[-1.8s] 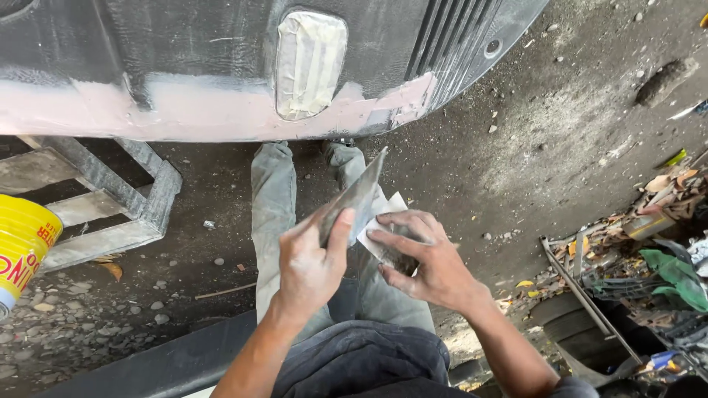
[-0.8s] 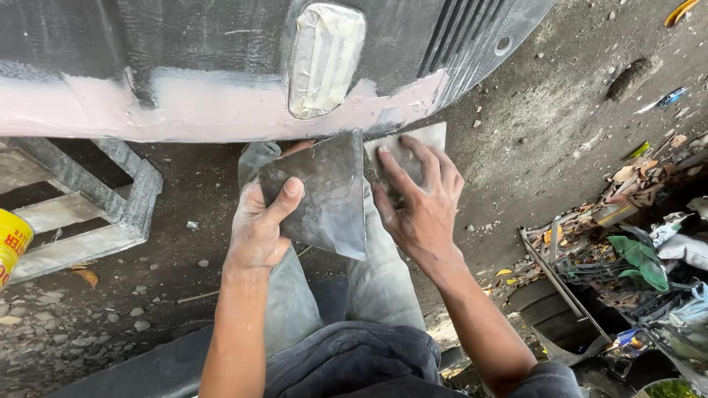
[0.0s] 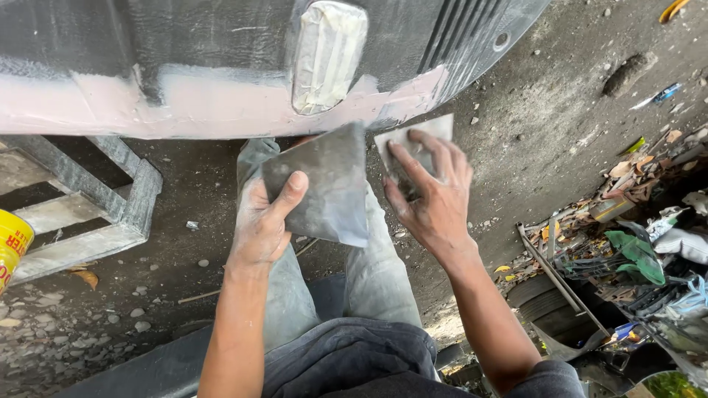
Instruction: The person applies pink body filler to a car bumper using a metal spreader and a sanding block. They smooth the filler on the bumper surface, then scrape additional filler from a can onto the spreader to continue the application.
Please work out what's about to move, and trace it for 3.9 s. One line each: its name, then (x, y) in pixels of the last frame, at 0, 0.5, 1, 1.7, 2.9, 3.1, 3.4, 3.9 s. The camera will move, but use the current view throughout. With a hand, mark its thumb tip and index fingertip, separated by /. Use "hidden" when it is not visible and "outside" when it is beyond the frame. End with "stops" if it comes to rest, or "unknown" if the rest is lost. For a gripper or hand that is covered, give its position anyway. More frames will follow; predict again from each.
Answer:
large dark metal spreader plate: (323, 185) (365, 218) (348, 188) (353, 174) (361, 213) (342, 242) (333, 235) (321, 256)
small pale metal spreader: (415, 155) (431, 226) (438, 200) (472, 86) (390, 263) (388, 263) (398, 260) (365, 309)
left hand: (298, 180)/(309, 162) (342, 210)/(351, 198) (334, 206)/(338, 230) (326, 175)/(332, 157) (346, 219)/(357, 226) (321, 241)/(342, 239) (323, 242)/(318, 252) (318, 272)/(316, 249)
right hand: (388, 183)/(395, 144) (428, 282)/(423, 249) (429, 245)/(417, 214) (452, 132)/(442, 105) (401, 298)/(391, 266) (394, 306)/(379, 271) (389, 289)/(381, 251) (358, 337)/(350, 299)

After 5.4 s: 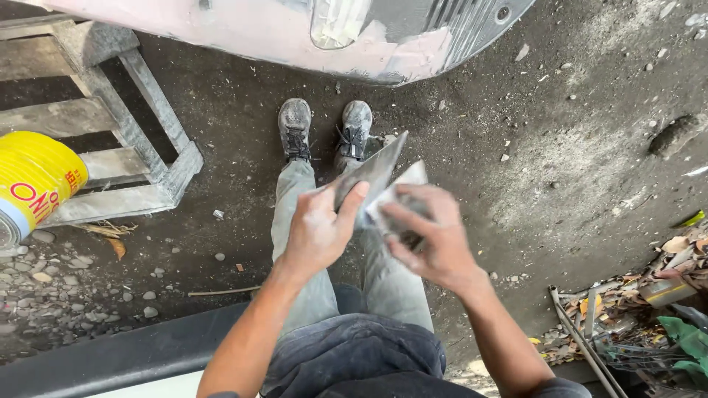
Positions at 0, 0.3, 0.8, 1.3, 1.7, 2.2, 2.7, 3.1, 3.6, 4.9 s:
large dark metal spreader plate: (373, 177) (315, 148) (311, 109) (311, 107) (304, 106) (348, 167) (341, 128) (344, 109) (344, 108) hidden
small pale metal spreader: (402, 205) (417, 136) (418, 98) (418, 115) (417, 110) (410, 181) (413, 156) (445, 77) (446, 89) hidden
left hand: (365, 185)/(364, 176) (295, 143)/(305, 112) (285, 104)/(300, 94) (280, 102)/(298, 89) (276, 99)/(293, 91) (327, 152)/(337, 152) (332, 127)/(332, 126) (317, 105)/(325, 105) (318, 102)/(331, 97) unknown
right hand: (395, 235)/(393, 202) (391, 163)/(401, 128) (380, 118)/(397, 78) (385, 134)/(405, 102) (391, 135)/(401, 99) (397, 220)/(394, 190) (395, 182)/(393, 156) (406, 101)/(416, 79) (413, 116)/(425, 86) outside

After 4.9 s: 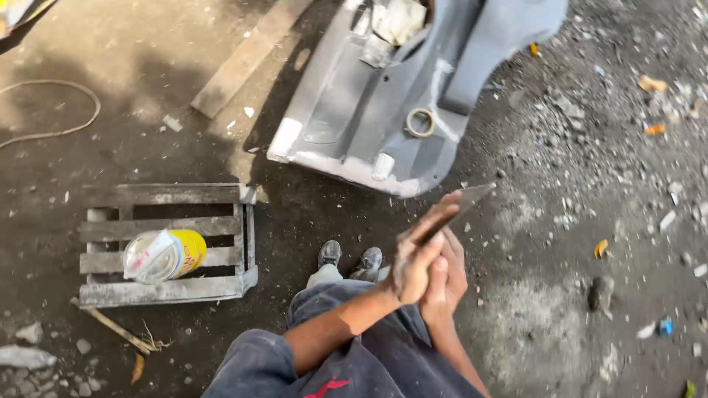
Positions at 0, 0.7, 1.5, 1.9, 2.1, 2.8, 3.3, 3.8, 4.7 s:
large dark metal spreader plate: (454, 210) (495, 269) (546, 347) (529, 320) (557, 327) (497, 327) (541, 318) (443, 267) (458, 207)
small pale metal spreader: hidden (536, 263) (566, 313) (571, 279) (580, 319) (558, 343) (577, 285) (508, 268) (494, 150)
left hand: (438, 234)/(455, 206) (504, 256)/(495, 247) (530, 340)/(526, 324) (528, 325)/(520, 328) (571, 339)/(554, 327) (495, 337)/(488, 326) (541, 324)/(527, 313) (439, 268)/(430, 263) (454, 201)/(450, 206)
right hand: (437, 260)/(436, 236) (530, 291)/(528, 277) (563, 308)/(543, 293) (577, 292)/(566, 278) (575, 323)/(566, 312) (575, 355)/(571, 362) (589, 307)/(575, 303) (514, 282)/(502, 258) (504, 156)/(482, 147)

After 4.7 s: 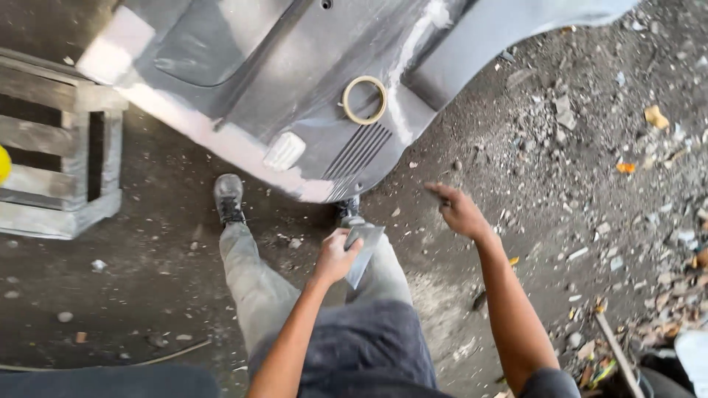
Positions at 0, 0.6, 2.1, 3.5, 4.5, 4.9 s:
large dark metal spreader plate: (362, 250) (398, 198) (390, 193) outside outside outside
small pale metal spreader: (439, 195) (448, 161) (420, 131) outside outside outside
left hand: (360, 242)/(355, 242) (390, 202)/(389, 200) (378, 187)/(385, 194) outside outside outside
right hand: (446, 209)/(426, 182) (450, 167)/(441, 150) (409, 141)/(401, 125) outside outside outside

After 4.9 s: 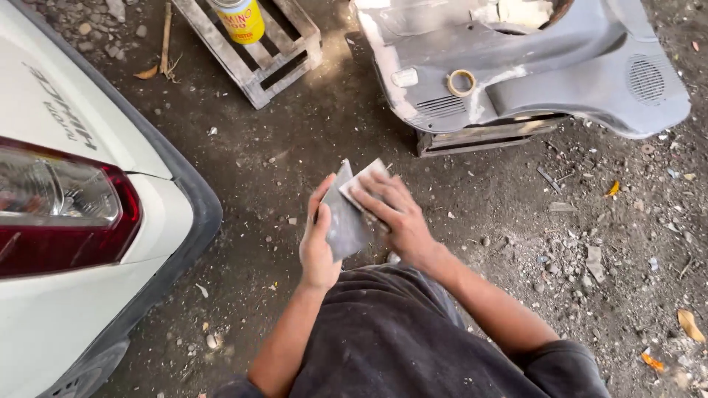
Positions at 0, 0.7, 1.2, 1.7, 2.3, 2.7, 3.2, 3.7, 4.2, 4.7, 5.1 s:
large dark metal spreader plate: (343, 216) (328, 167) (361, 147) (392, 182) (396, 208) (427, 203) (564, 207) (658, 273) (680, 246) (644, 212) (544, 220)
small pale metal spreader: (366, 186) (364, 249) (381, 242) (407, 188) (438, 217) (461, 224) (577, 220) (672, 278) (692, 250) (645, 219) (582, 228)
left hand: (319, 205)/(331, 179) (335, 214)/(319, 156) (353, 197)/(349, 139) (371, 186)/(392, 153) (381, 185)/(372, 166) (411, 182)/(406, 167) (518, 175)/(499, 174) (651, 111)/(611, 122) (589, 97)/(575, 105) (661, 212)/(649, 190) (518, 196)/(545, 201)
right hand: (371, 219)/(350, 192) (361, 249)/(344, 217) (373, 239)/(376, 212) (398, 224)/(392, 196) (421, 229)/(431, 194) (438, 232)/(458, 198) (566, 228)/(583, 211) (665, 279)/(676, 277) (688, 252)/(695, 246) (643, 223)/(650, 212) (563, 252)/(574, 225)

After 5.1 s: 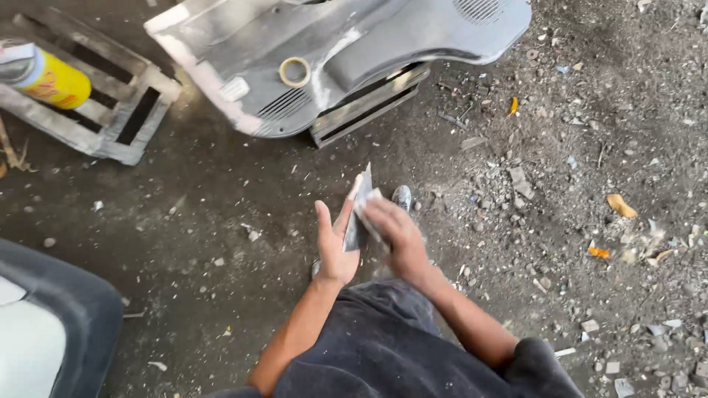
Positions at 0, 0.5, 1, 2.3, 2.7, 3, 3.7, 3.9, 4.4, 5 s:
large dark metal spreader plate: (356, 216) (307, 313) (248, 332) (243, 336) (250, 312) (246, 301) (239, 329) (234, 355) (232, 310) (264, 332)
small pale metal spreader: (374, 219) (318, 296) (342, 310) (246, 379) (250, 371) (244, 362) (237, 305) (236, 320) (248, 357) (292, 292)
left hand: (312, 206)/(358, 191) (272, 298)/(315, 259) (248, 370)/(242, 275) (172, 344)/(249, 295) (186, 310)/(252, 270) (187, 295)/(251, 259) (185, 322)/(233, 271) (187, 347)/(226, 273) (265, 370)/(225, 264) (284, 363)/(259, 292)
right hand: (369, 249)/(358, 223) (319, 315)/(304, 298) (332, 332)/(338, 307) outside/(227, 385) (274, 380)/(232, 360) (261, 361)/(231, 346) (257, 315)/(231, 287) (252, 331)/(227, 316) (263, 367)/(241, 346) (289, 306)/(276, 276)

